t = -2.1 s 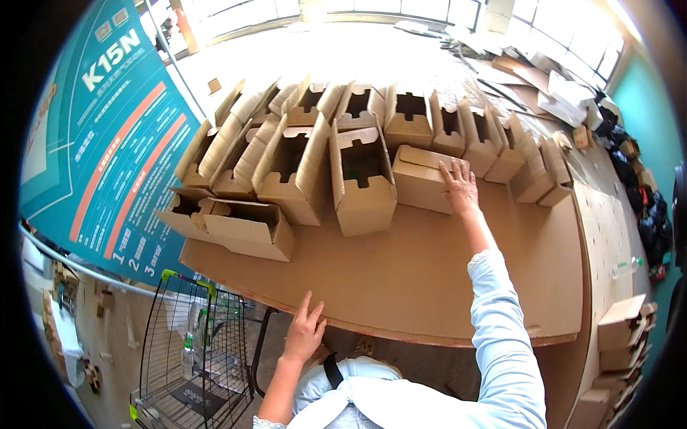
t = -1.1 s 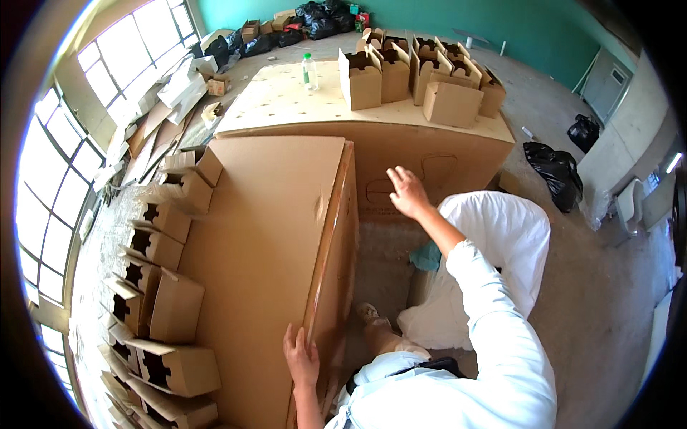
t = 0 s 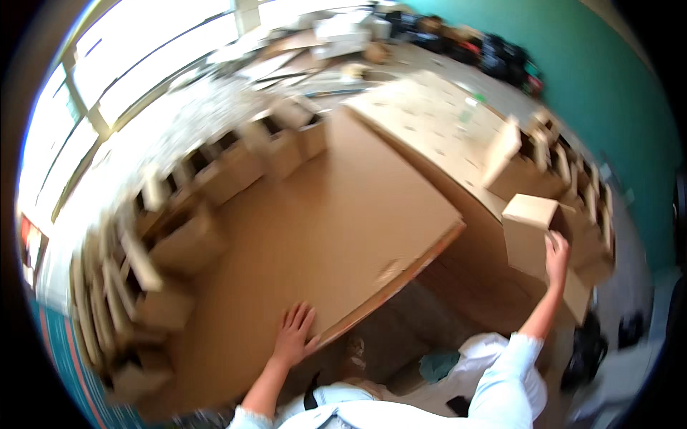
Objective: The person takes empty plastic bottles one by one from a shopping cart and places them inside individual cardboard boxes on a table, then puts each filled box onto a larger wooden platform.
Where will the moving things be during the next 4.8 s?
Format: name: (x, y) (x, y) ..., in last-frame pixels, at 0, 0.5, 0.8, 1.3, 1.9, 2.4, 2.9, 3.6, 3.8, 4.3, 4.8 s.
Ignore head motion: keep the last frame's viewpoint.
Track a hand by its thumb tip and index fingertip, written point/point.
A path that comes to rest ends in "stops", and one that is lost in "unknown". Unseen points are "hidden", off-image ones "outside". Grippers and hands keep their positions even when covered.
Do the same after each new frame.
small cardboard box: (540, 236) outside outside (227, 407) (202, 412) (204, 388) (206, 393) (190, 391) (201, 386) (211, 367) (273, 226)
clear plastic bottle with green cap: hidden hidden outside outside outside (174, 390) (239, 373) hidden hidden hidden hidden
left hand: (319, 336)/(314, 310) (261, 424)/(256, 417) outside outside outside (198, 417)/(167, 381) (236, 394)/(223, 373) (214, 385)/(186, 365) (233, 398)/(211, 371) (235, 377)/(221, 355) (307, 345)/(293, 322)
right hand: (547, 237)/(549, 234) (275, 353)/(254, 345) (263, 373)/(240, 367) (322, 360)/(310, 354) (305, 374)/(292, 368) (271, 378)/(264, 375) (267, 388)/(262, 386) (243, 356)/(211, 332) (261, 375)/(219, 351) (275, 357)/(231, 336) (319, 226)/(294, 198)

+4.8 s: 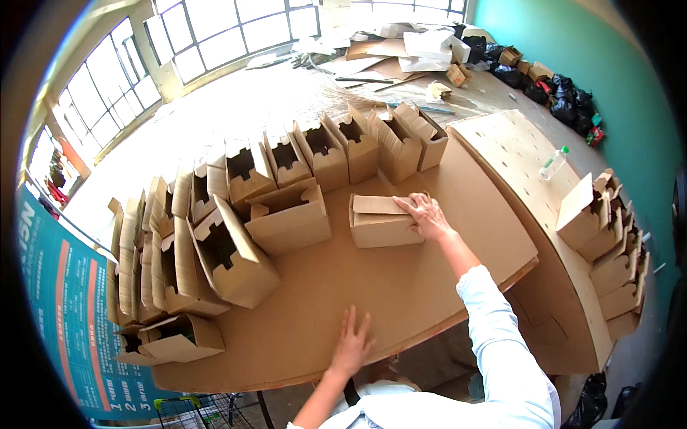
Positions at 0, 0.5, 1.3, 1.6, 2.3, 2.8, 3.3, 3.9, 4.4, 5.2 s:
small cardboard box: (386, 220) (357, 179) (372, 191) stops
large cardboard box: (583, 212) (583, 212) (579, 205) (553, 195) (295, 365) (321, 344) (381, 311) (375, 323) (331, 350) (305, 359)
clear plastic bottle with green cap: hidden hidden hidden hidden hidden outside outside outside outside (264, 364)
clear plastic bottle with green cap: (222, 416) (222, 416) (222, 416) (222, 416) (222, 416) (222, 416) (222, 416) outside outside hidden
left hand: (373, 341)/(367, 316) (363, 344)/(357, 322) (368, 326)/(364, 301) (368, 333)/(367, 309) (293, 415)/(265, 404) outside outside outside outside (254, 382)/(246, 351)
right hand: (410, 230)/(395, 198) (365, 190)/(353, 169) (569, 193)/(571, 198) (569, 214)/(564, 225) (370, 366)/(360, 362) (395, 350)/(380, 340) (457, 318)/(449, 310) (438, 331)/(439, 318) (394, 366)/(385, 357) (311, 377)/(316, 370)

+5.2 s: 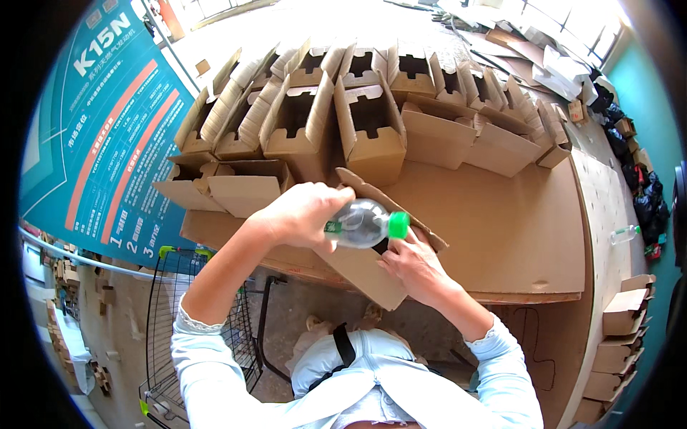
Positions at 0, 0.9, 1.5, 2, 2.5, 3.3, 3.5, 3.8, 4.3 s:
large cardboard box: (381, 247) (385, 225) (366, 235) (368, 238) (401, 222) (497, 234) (496, 239) (473, 243) (394, 203)
clear plastic bottle with green cap: (360, 224) (382, 199) (355, 225) (356, 245) (400, 219) stops
clear plastic bottle with green cap: hidden hidden hidden hidden hidden (260, 315) (255, 312) (215, 309) (191, 176)
left hand: (328, 243)/(341, 206) (375, 241)/(381, 190) (338, 248)/(350, 213) (351, 261)/(360, 238) (312, 211)/(315, 182) (278, 334)/(271, 323) (279, 331)/(268, 320) (243, 320)/(226, 311) (190, 198)/(187, 152)
right hand: (382, 266)/(390, 261) (392, 270)/(391, 261) (398, 279)/(412, 267) (404, 285)/(416, 280) (441, 275)/(446, 270) (542, 267)/(543, 261) (539, 272)/(538, 260) (520, 283)/(523, 265) (431, 252)/(428, 242)

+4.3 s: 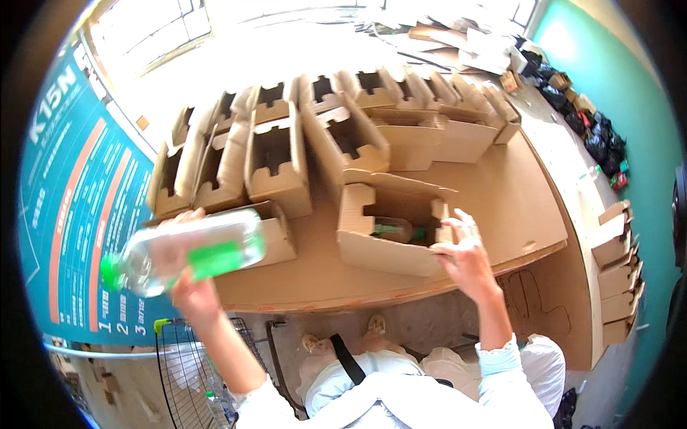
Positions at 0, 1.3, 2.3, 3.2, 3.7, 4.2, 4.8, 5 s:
large cardboard box: (394, 225) (397, 215) (406, 217) (496, 141) (519, 148) stops
large cardboard box: (610, 240) (610, 240) (610, 240) (610, 240) (610, 240) (611, 229) (564, 194) (497, 203)
left hand: (190, 277)/(168, 224) (350, 225)/(329, 196) (361, 267)/(357, 231) (466, 170)/(460, 161) (468, 226)/(471, 204) (457, 237)/(457, 217) (451, 246)/(452, 224) (437, 264)/(423, 231)
right hand: (439, 259)/(434, 252) (429, 241)/(449, 200) (434, 255)/(424, 200) (513, 151)/(509, 125) (590, 199)/(601, 187) (603, 224)/(607, 222) (580, 239)/(578, 230) (524, 259)/(523, 251)

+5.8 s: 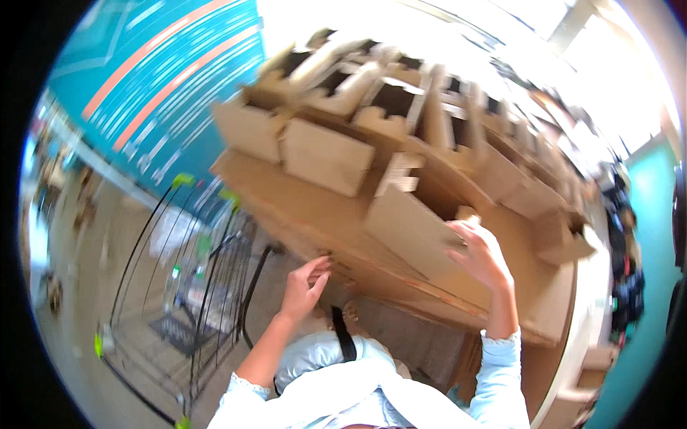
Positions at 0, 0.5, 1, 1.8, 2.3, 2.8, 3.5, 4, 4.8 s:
large cardboard box: (427, 214) (455, 231) (510, 246) (437, 215) (410, 210) (417, 233) (467, 281) (441, 259) (404, 219)
clear plastic bottle with green cap: hidden (175, 298) (195, 311) (193, 162) (419, 224) (413, 210) stops
clear plastic bottle with green cap: hidden (214, 260) (214, 260) hidden hidden hidden (225, 273) (192, 253) (408, 223)
left hand: (326, 274)/(328, 254) (192, 292)/(191, 288) (203, 312)/(189, 302) (172, 172)/(174, 143) (394, 241)/(410, 211) (308, 198)/(318, 191) (231, 278)/(216, 270) (207, 253)/(190, 248) (394, 244)/(397, 212)
right hand: (450, 252)/(453, 223) (506, 268)/(505, 252) (551, 277)/(549, 275) (471, 279)/(468, 269) (432, 268)/(434, 265) (462, 278)/(461, 273) (527, 301)/(521, 295) (502, 296)/(497, 291) (435, 277)/(432, 261)

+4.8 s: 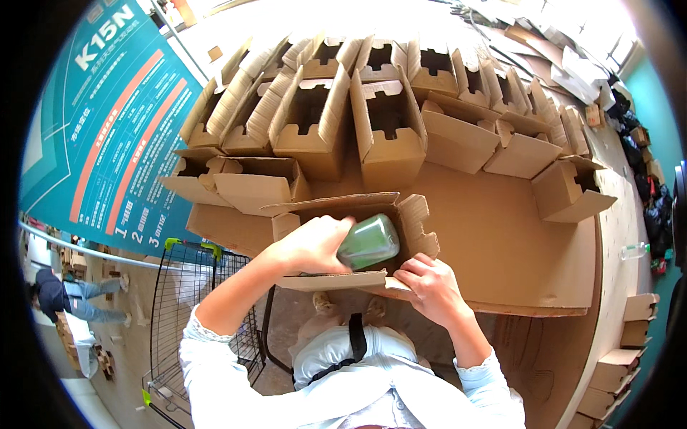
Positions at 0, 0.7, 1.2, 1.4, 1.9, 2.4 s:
large cardboard box: (352, 245) (343, 242) (340, 240) (341, 248) (351, 246) (479, 190)
clear plastic bottle with green cap: (365, 242) (348, 264) hidden hidden hidden hidden
left hand: (349, 272)/(348, 236) (313, 304)/(295, 259) (306, 260)/(260, 218) (305, 262)/(267, 220) (332, 289)/(327, 269) (438, 207)/(424, 177)
right hand: (408, 291)/(397, 277) (388, 288)/(392, 247) (389, 244)/(405, 200) (378, 253)/(374, 202) (404, 277)/(380, 219) (502, 218)/(504, 168)

